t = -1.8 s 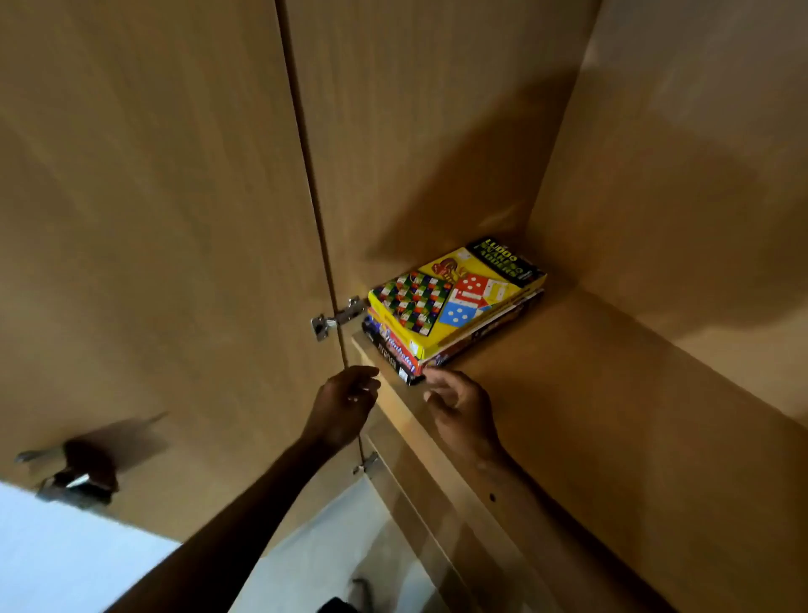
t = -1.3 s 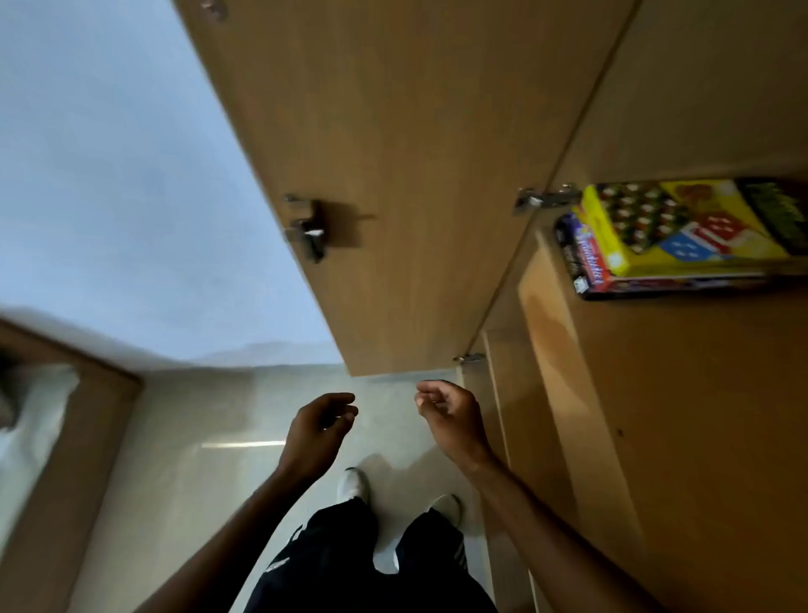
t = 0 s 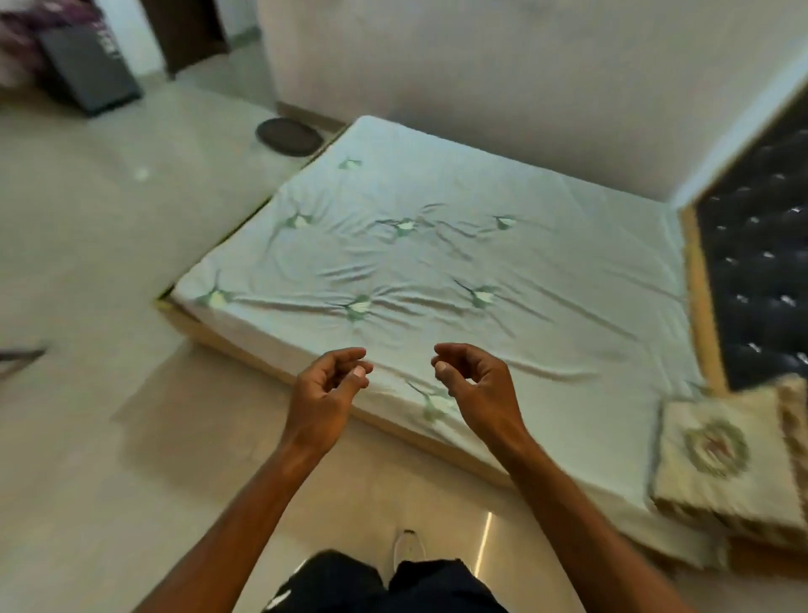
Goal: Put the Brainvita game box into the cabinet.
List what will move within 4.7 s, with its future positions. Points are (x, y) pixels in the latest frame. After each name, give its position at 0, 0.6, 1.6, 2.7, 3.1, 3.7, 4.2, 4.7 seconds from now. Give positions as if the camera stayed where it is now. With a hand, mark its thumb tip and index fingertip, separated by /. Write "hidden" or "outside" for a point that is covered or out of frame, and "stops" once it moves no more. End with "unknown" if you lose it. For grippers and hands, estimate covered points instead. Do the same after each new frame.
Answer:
left hand: (359, 373)/(365, 354) outside outside outside outside outside outside outside
right hand: (438, 365)/(435, 348) (48, 242)/(41, 234) outside outside outside outside outside outside

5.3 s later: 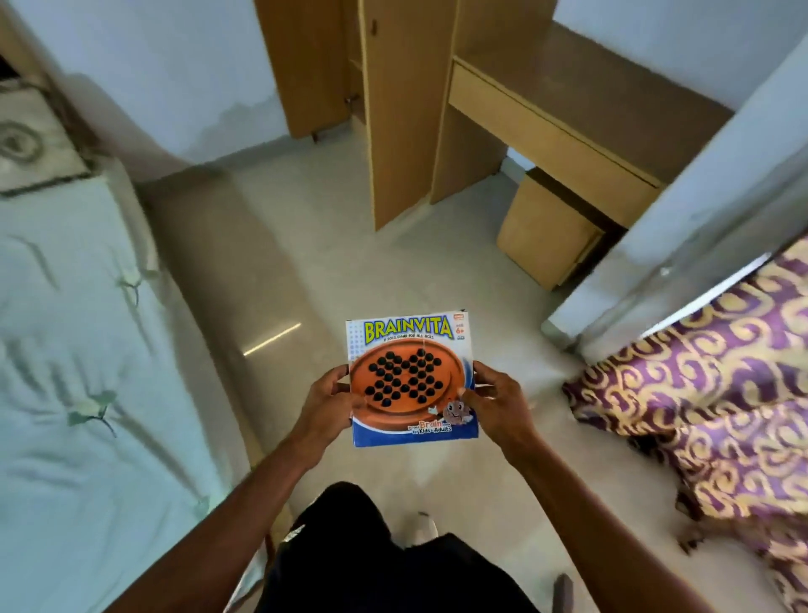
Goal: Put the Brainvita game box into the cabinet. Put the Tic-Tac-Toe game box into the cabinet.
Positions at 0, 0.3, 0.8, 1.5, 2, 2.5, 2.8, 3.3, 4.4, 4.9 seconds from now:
Brainvita game box: (412, 378) (310, 247) (226, 113) outside outside outside outside outside outside hidden
left hand: (364, 404)/(366, 373) (283, 296)/(287, 271) (210, 153)/(201, 144) (198, 31)/(189, 28) outside outside outside outside outside outside
right hand: (456, 390)/(454, 373) (361, 267)/(360, 255) (276, 142)/(287, 134) (246, 28)/(256, 22) outside outside outside outside outside outside

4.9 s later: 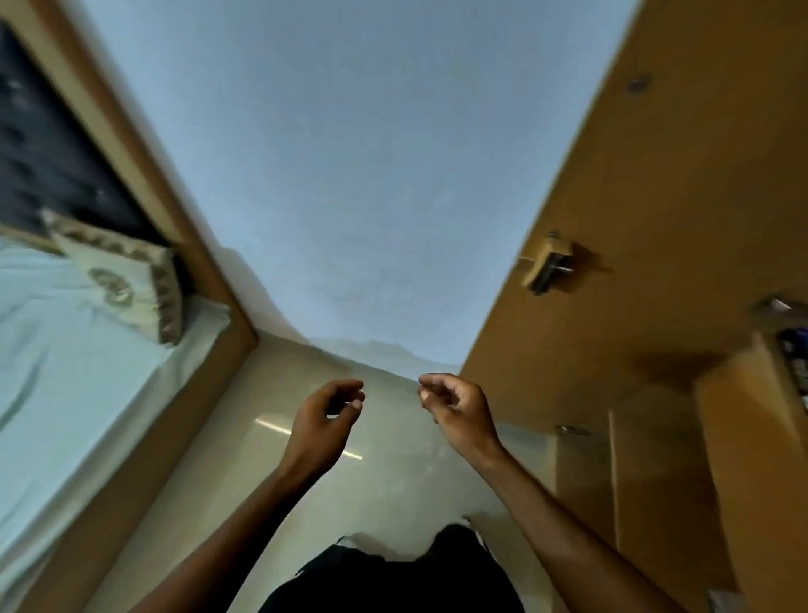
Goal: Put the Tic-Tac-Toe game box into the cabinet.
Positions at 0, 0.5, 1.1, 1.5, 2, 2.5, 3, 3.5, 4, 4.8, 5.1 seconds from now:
left hand: (357, 405)/(365, 389) outside outside unknown
right hand: (422, 393)/(418, 384) (56, 450)/(43, 446) outside unknown

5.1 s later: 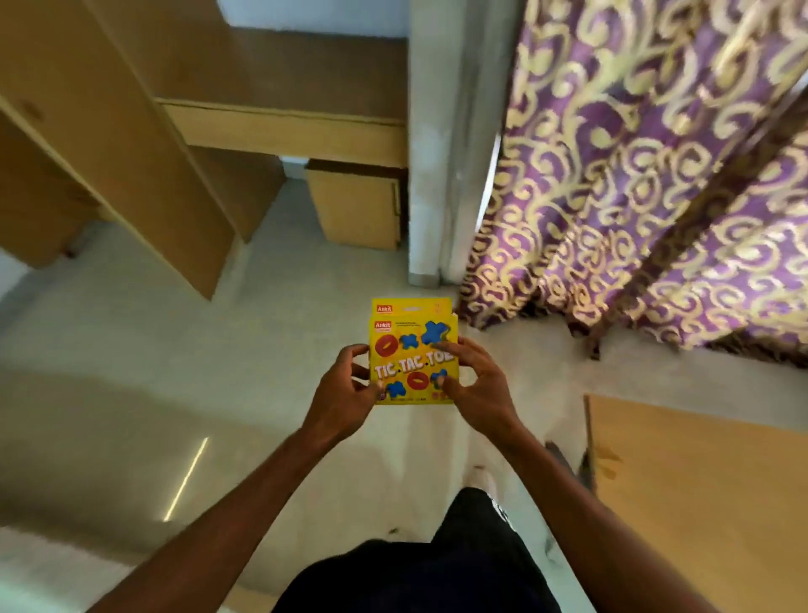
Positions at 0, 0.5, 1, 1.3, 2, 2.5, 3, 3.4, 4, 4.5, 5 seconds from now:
yellow Tic-Tac-Toe game box: (414, 353) (217, 271) (45, 248) outside outside outside outside outside outside outside outside
left hand: (382, 382)/(368, 349) (193, 305)/(151, 262) (24, 275)/outside outside outside outside outside outside outside outside outside
right hand: (440, 385)/(437, 347) (244, 281)/(217, 245) (62, 236)/(25, 213) outside outside outside outside outside outside outside outside

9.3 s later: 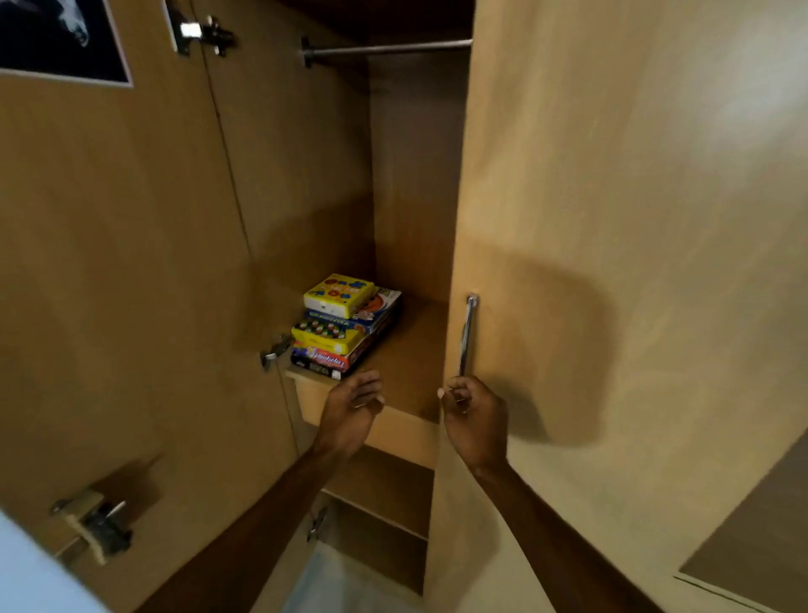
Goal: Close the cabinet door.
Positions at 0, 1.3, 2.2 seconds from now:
wooden cabinet door with latch: (126, 303) (136, 345) (322, 253)
left hand: (374, 401)/(377, 380) (47, 486)/(62, 466) (392, 374)/(395, 369)
right hand: (441, 391)/(443, 385) (105, 536)/(159, 484) (405, 393)/(456, 357)

